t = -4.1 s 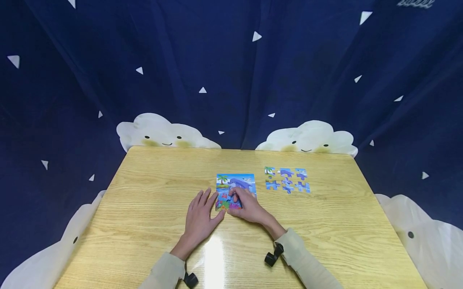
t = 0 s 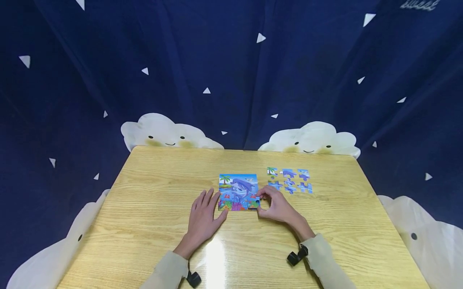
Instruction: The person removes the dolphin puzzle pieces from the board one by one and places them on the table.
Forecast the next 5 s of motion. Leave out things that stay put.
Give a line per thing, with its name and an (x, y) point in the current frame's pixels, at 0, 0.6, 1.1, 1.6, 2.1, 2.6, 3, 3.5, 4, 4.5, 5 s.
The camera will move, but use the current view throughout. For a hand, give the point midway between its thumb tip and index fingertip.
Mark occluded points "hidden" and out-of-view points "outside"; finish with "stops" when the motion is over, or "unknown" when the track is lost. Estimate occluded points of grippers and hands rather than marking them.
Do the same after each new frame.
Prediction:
green coral puzzle piece: (254, 202) (271, 204) (276, 203) stops
right hand: (259, 203) (276, 205) (281, 206) (280, 203) (280, 203) (273, 197) (256, 200) (244, 199) (241, 203) stops

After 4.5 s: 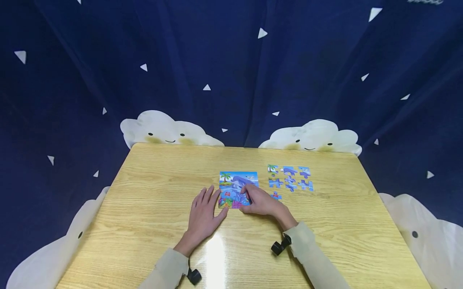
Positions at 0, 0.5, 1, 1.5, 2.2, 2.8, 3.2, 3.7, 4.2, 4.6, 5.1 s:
pink and blue puzzle piece: (239, 203) (239, 202) (239, 204) (239, 205) (242, 206) (258, 203) (270, 203) (282, 201) (292, 200) stops
right hand: (243, 201) (243, 202) (244, 204) (244, 206) (247, 207) (264, 205) (276, 204) (286, 202) (297, 201) stops

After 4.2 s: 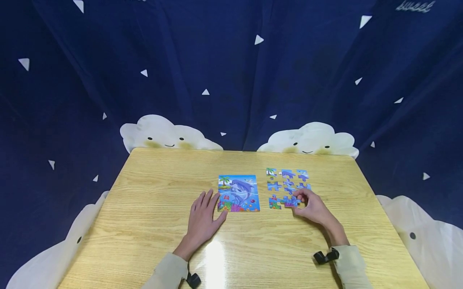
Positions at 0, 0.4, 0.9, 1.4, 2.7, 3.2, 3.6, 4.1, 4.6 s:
blue puzzle piece with red fish: (252, 205) (252, 205) (252, 205) (252, 205) (252, 205) (250, 205) (247, 204) (245, 205) (240, 207)
right hand: (295, 203) (297, 205) (297, 205) (291, 199) (249, 202) (242, 206) (242, 205) (241, 205) (244, 208)

